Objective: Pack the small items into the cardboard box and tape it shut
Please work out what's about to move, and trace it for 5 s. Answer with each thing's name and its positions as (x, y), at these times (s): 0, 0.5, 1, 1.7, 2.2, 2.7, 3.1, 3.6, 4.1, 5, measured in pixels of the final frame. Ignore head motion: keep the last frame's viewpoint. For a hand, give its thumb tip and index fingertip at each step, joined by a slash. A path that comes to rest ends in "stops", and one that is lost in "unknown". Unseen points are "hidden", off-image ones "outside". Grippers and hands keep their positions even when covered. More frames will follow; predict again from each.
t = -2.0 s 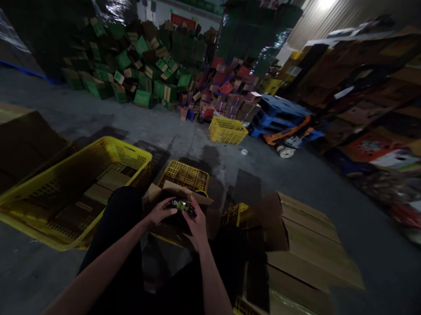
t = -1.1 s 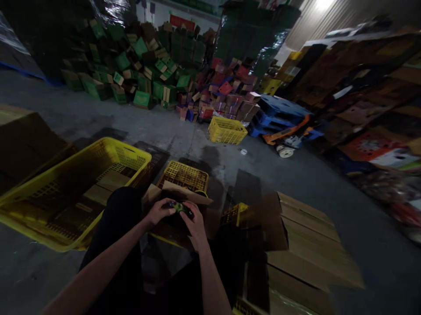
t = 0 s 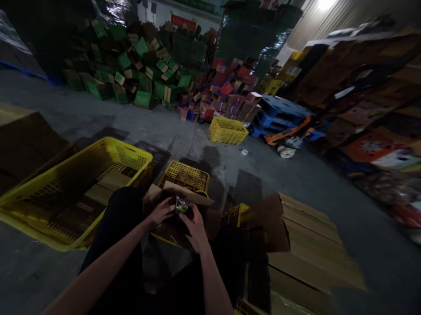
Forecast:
small green item in clear wrapper: (182, 207) (183, 206) (179, 208) (197, 209) hidden hidden hidden hidden hidden hidden
small green item in clear wrapper: hidden hidden hidden hidden hidden (176, 213) (180, 214) (183, 212) (184, 210) (184, 209)
left hand: (175, 205)/(176, 198) (177, 207)/(177, 201) (176, 211)/(175, 204) (175, 209)/(178, 203) (175, 227)/(180, 226) (171, 212)/(174, 208) (167, 201)/(169, 202) (176, 207)/(176, 201) (178, 211)/(177, 207) (177, 207)/(177, 201)
right hand: (182, 214)/(185, 205) (183, 213)/(185, 203) (182, 213)/(184, 202) (202, 209)/(200, 207) (205, 218)/(204, 211) (192, 215)/(190, 209) (190, 213)/(187, 210) (192, 212)/(193, 203) (196, 210)/(195, 205) (195, 210)/(194, 208)

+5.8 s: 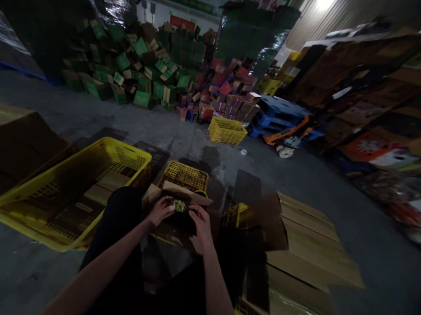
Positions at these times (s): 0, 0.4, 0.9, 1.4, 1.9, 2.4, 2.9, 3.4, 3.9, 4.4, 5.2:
right hand: (191, 210)/(190, 207) (188, 212)/(191, 203) (186, 215)/(187, 206) (188, 215)/(188, 207) (186, 214)/(187, 204) (187, 215)/(187, 206) (189, 213)/(193, 200) (190, 211)/(194, 199) (189, 210)/(191, 203) (188, 212)/(189, 206) (187, 214)/(187, 209)

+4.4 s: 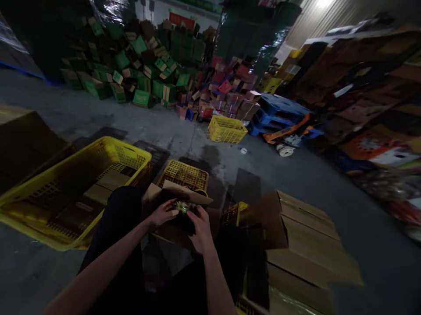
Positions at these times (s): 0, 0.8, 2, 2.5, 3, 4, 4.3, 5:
left hand: (178, 210)/(178, 200) (176, 210)/(177, 200) (177, 213)/(179, 202) (177, 214)/(179, 204) (176, 208)/(177, 199) (176, 205)/(177, 201) (176, 204)/(180, 201) (173, 201)/(176, 202)

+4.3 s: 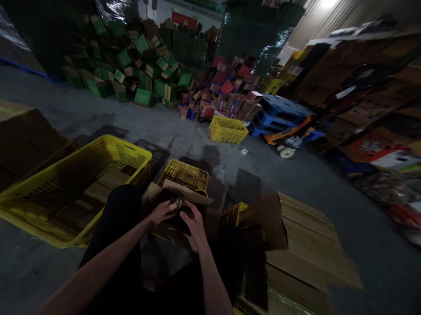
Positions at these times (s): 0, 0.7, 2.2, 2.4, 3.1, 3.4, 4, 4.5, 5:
small green item in clear wrapper: (178, 204) (175, 206) (178, 208) (179, 206) (181, 206) (181, 209) (181, 211) (191, 203) (188, 199)
left hand: (176, 204)/(180, 200) (173, 201)/(176, 202) (174, 206)/(178, 201) (174, 204)/(176, 201) (174, 207)/(174, 199) (174, 209)/(176, 200) (174, 209)/(174, 206) (184, 197)/(184, 196) (184, 194)/(181, 196)
right hand: (182, 212)/(184, 201) (187, 209)/(187, 201) (186, 210)/(184, 206) (186, 211)/(186, 207) (187, 211)/(188, 210) (188, 215)/(190, 214) (187, 224)/(188, 216) (195, 203)/(194, 206) (195, 201)/(194, 203)

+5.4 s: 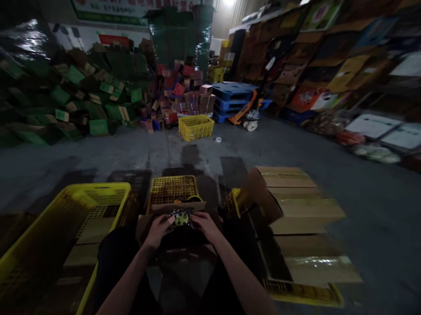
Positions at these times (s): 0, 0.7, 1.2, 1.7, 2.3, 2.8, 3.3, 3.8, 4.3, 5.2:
small green item in clear wrapper: (182, 218) (181, 219) (182, 218) (182, 216) (183, 220) (192, 228) hidden hidden hidden hidden
small green item in clear wrapper: hidden hidden hidden hidden hidden hidden hidden (165, 233) (178, 219) (180, 220)
left hand: (174, 218)/(173, 219) (174, 220)/(172, 218) (174, 219)/(171, 211) (169, 220)/(173, 213) (174, 221)/(174, 224) (170, 226)/(174, 222) (162, 231)/(169, 227) (162, 228)/(166, 228) (166, 214)/(168, 210) (169, 212)/(173, 215)
right hand: (190, 216)/(192, 216) (190, 215)/(191, 215) (191, 215)/(188, 210) (190, 218)/(188, 216) (191, 215)/(193, 223) (198, 217)/(194, 216) (192, 230)/(185, 227) (190, 224)/(185, 222) (185, 222)/(184, 222) (189, 219)/(188, 218)

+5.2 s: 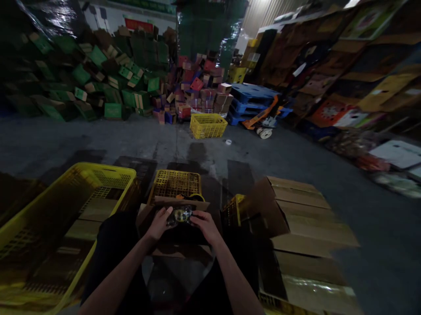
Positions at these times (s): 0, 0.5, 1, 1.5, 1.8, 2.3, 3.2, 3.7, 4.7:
left hand: (173, 206)/(175, 209) (178, 215)/(179, 212) (177, 211)/(179, 214) (174, 208)/(177, 212) (177, 213)/(180, 213) (179, 219)/(181, 208) (176, 213)/(178, 208) (178, 218)/(177, 205) (175, 209)/(178, 209)
right hand: (191, 217)/(190, 215) (194, 214)/(193, 211) (194, 212)/(192, 214) (192, 214)/(191, 212) (194, 214)/(192, 211) (194, 215)/(194, 210) (199, 209)/(195, 205) (194, 214)/(193, 210) (196, 209)/(193, 209)

